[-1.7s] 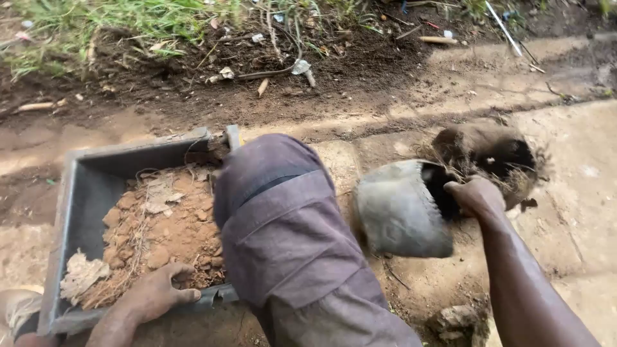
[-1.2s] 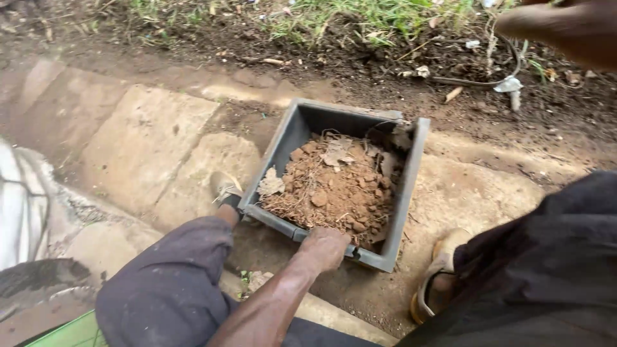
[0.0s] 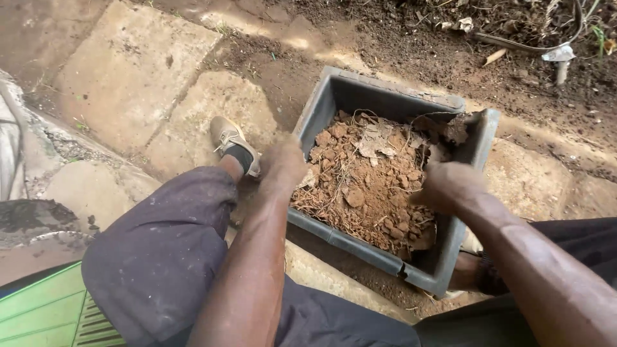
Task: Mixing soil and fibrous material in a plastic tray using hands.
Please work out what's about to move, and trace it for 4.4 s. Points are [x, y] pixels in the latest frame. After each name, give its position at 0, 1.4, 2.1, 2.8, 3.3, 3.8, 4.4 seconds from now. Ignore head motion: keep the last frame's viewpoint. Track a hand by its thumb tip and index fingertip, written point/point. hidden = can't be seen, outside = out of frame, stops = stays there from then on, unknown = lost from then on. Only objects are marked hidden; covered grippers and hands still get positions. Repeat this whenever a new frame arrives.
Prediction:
gray plastic tray: [384, 179] [365, 186] stops
clump of fibrous roots and soil: [347, 198] [354, 171] [358, 183] [366, 179] [373, 187] [352, 169] [358, 178]
left hand: [300, 160]/[298, 150] [340, 153]/[317, 134] [355, 163]/[335, 159] [336, 172]/[331, 150] [364, 182]/[344, 158] [315, 153]/[304, 151] [313, 163]/[315, 158]
right hand: [411, 197]/[439, 191] [378, 173]/[400, 174] [373, 193]/[365, 172] [376, 165]/[383, 159] [375, 174]/[371, 156] [348, 172]/[370, 146] [356, 209]/[367, 188]

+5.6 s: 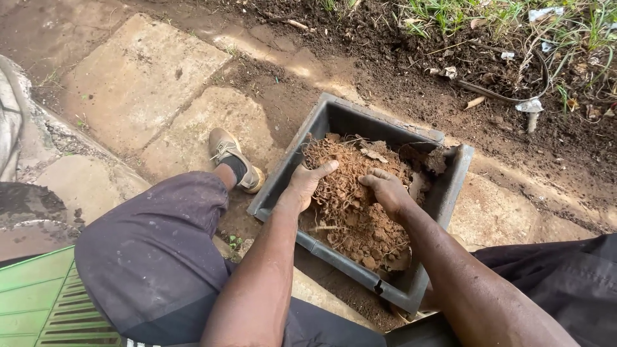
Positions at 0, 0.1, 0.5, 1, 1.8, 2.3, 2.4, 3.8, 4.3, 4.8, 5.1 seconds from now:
clump of fibrous roots and soil: [342, 183] [343, 180] [334, 191] [325, 202] [304, 180] [325, 194] [330, 201] [337, 204] [329, 207] [334, 202] [332, 178]
left hand: [343, 173]/[316, 155] [339, 171]/[312, 151] [312, 174]/[303, 160] [310, 172]/[301, 145] [343, 155]/[328, 136] [359, 177]/[357, 176] [360, 180]/[354, 176] [340, 163]/[344, 153] [322, 184]/[315, 176] [322, 184]/[319, 168] [321, 154]/[318, 140]
right hand: [361, 178]/[366, 184] [365, 177]/[369, 183] [362, 183]/[363, 182] [357, 220]/[363, 203] [405, 167]/[412, 174] [373, 172]/[383, 175] [382, 185]/[389, 189] [369, 186]/[371, 183] [354, 241]/[374, 204] [393, 185]/[398, 157] [391, 187]/[393, 169]

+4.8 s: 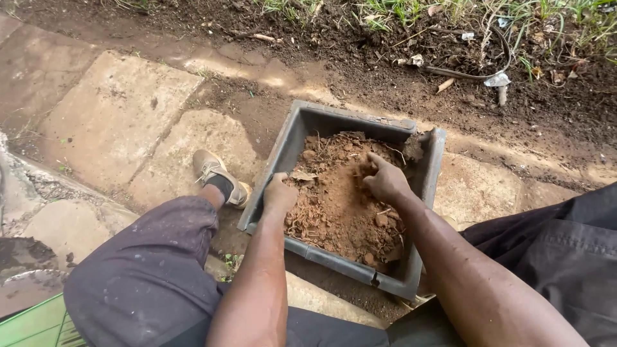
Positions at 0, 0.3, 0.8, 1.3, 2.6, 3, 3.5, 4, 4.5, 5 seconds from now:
clump of fibrous roots and soil: [310, 210] [304, 187] [321, 174] [322, 167] [354, 139] [370, 143] [361, 161] [365, 157] stops
left hand: [295, 195]/[290, 180] [286, 167]/[282, 153] [305, 159]/[306, 144] [316, 160]/[303, 168] [310, 187]/[304, 167] [333, 213]/[326, 193] [323, 224]/[317, 192] [306, 214]/[306, 210] [308, 185]/[309, 180] [330, 210]/[327, 202]
right hand: [362, 184]/[362, 155] [360, 186]/[360, 168] [326, 184]/[347, 164] [340, 167]/[342, 166] [367, 132]/[369, 134] [376, 134]/[384, 128] [373, 160]/[379, 146] [355, 226]/[363, 214] [343, 192]/[344, 179] [353, 192]/[352, 196]

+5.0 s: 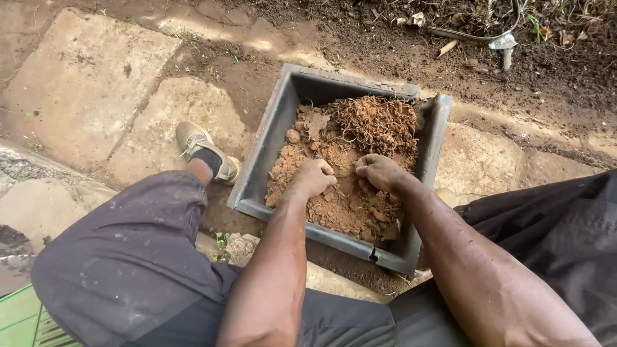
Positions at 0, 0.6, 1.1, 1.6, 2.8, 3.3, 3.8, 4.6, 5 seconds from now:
clump of fibrous roots and soil: [378, 126] [378, 126] [378, 126] [378, 126] [346, 135] [316, 157] [322, 164] [319, 159] [308, 161]
flat orange-brown shard: hidden hidden [344, 161] hidden [284, 170] hidden hidden hidden hidden
left hand: [334, 186]/[331, 178] [331, 187]/[336, 181] [333, 155]/[340, 155] [301, 153]/[307, 148] [329, 139]/[325, 151] [296, 144]/[291, 139] [311, 160]/[289, 160] [297, 148]/[300, 154] [321, 143]/[309, 131]
right hand: [359, 168]/[357, 172] [344, 193]/[349, 191] [353, 164]/[354, 172] [360, 159]/[365, 150] [358, 164]/[361, 148] [312, 179]/[309, 161] [350, 172]/[364, 164] [344, 169]/[348, 164] [345, 156]/[337, 148]

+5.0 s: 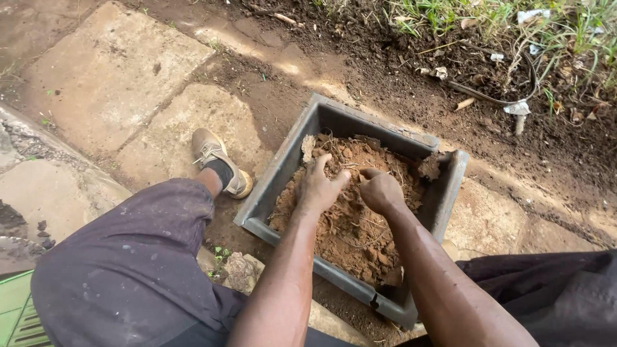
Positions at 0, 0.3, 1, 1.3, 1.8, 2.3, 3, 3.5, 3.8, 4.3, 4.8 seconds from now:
clump of fibrous roots and soil: [342, 198] [335, 192] [334, 205] [329, 210] [332, 201] [325, 199] [342, 192] [353, 197] [349, 186] [352, 184] [349, 171]
left hand: [342, 173]/[330, 158] [332, 184]/[315, 156] [320, 177]/[294, 156] [302, 174]/[300, 167] [326, 192]/[308, 180] [318, 185]/[300, 180] [338, 187]/[317, 189] [342, 180]/[325, 187] [344, 189]/[319, 177] [336, 171]/[335, 165] [350, 192]/[335, 181]
right hand: [361, 188]/[353, 178] [333, 178]/[336, 166] [375, 207]/[375, 198] [346, 209]/[356, 196] [338, 173]/[360, 154] [358, 175]/[361, 169] [353, 200]/[367, 188] [368, 202]/[374, 186] [366, 197]/[375, 186] [350, 192]/[379, 176] [373, 166]/[386, 161]

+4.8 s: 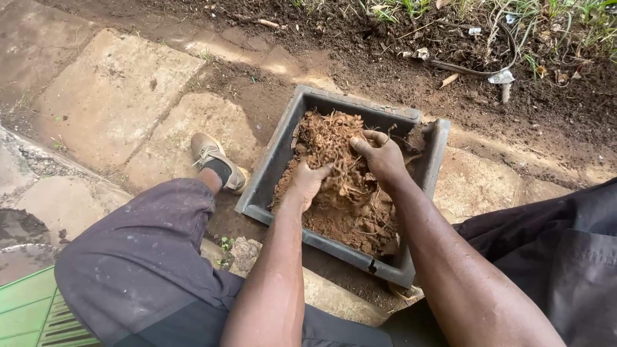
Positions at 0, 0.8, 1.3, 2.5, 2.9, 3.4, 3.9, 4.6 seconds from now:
clump of fibrous roots and soil: [334, 152] [321, 163] [321, 162] [320, 161] [311, 157] [315, 153] [317, 160] [313, 154]
left hand: [336, 172]/[323, 165] [308, 179]/[288, 169] [308, 189]/[295, 177] [309, 186]/[303, 185] [290, 168]/[287, 176] [295, 171]/[289, 176] stops
right hand: [352, 143]/[365, 138] [351, 186]/[357, 180] [359, 168]/[353, 172] [386, 143]/[383, 153] [371, 199]/[370, 194] [368, 169]/[380, 172] [370, 184]/[369, 165] [356, 181]/[361, 176]

